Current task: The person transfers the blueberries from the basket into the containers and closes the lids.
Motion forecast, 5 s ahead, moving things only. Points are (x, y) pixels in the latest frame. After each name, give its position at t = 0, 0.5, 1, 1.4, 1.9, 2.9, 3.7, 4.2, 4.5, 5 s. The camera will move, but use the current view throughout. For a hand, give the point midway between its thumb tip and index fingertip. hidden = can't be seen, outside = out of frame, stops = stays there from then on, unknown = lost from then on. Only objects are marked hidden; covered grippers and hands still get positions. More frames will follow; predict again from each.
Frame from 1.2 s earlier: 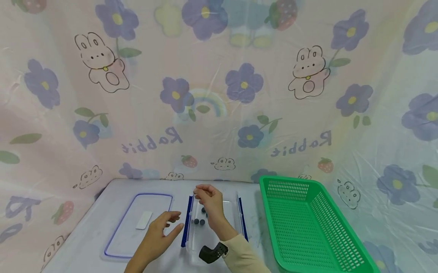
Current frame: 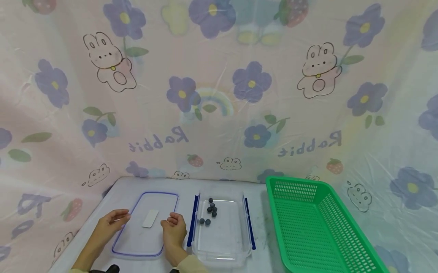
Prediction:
clear plastic lid with blue rim: (147, 222) (147, 222) (147, 224) (143, 225) (140, 219) (164, 196) (201, 193) (212, 190) (219, 184) (223, 180)
left hand: (129, 216) (125, 220) (120, 229) (114, 231) (111, 228) (133, 205) (173, 200) (186, 195) (191, 189) (196, 190)
right hand: (165, 220) (169, 224) (169, 228) (168, 227) (164, 220) (192, 193) (227, 191) (240, 187) (247, 183) (252, 187)

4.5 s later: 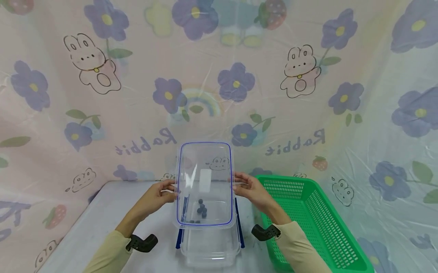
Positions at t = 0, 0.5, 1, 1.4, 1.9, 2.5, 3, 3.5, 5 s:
clear plastic lid with blue rim: (205, 184) (209, 179) (212, 197) (210, 204) (207, 205) (208, 211) (209, 213) stops
left hand: (179, 190) (183, 190) (184, 196) (183, 199) (183, 200) (185, 204) (187, 207) (187, 207) (189, 221)
right hand: (234, 182) (239, 185) (242, 195) (235, 199) (233, 201) (233, 205) (234, 206) (234, 209) (236, 222)

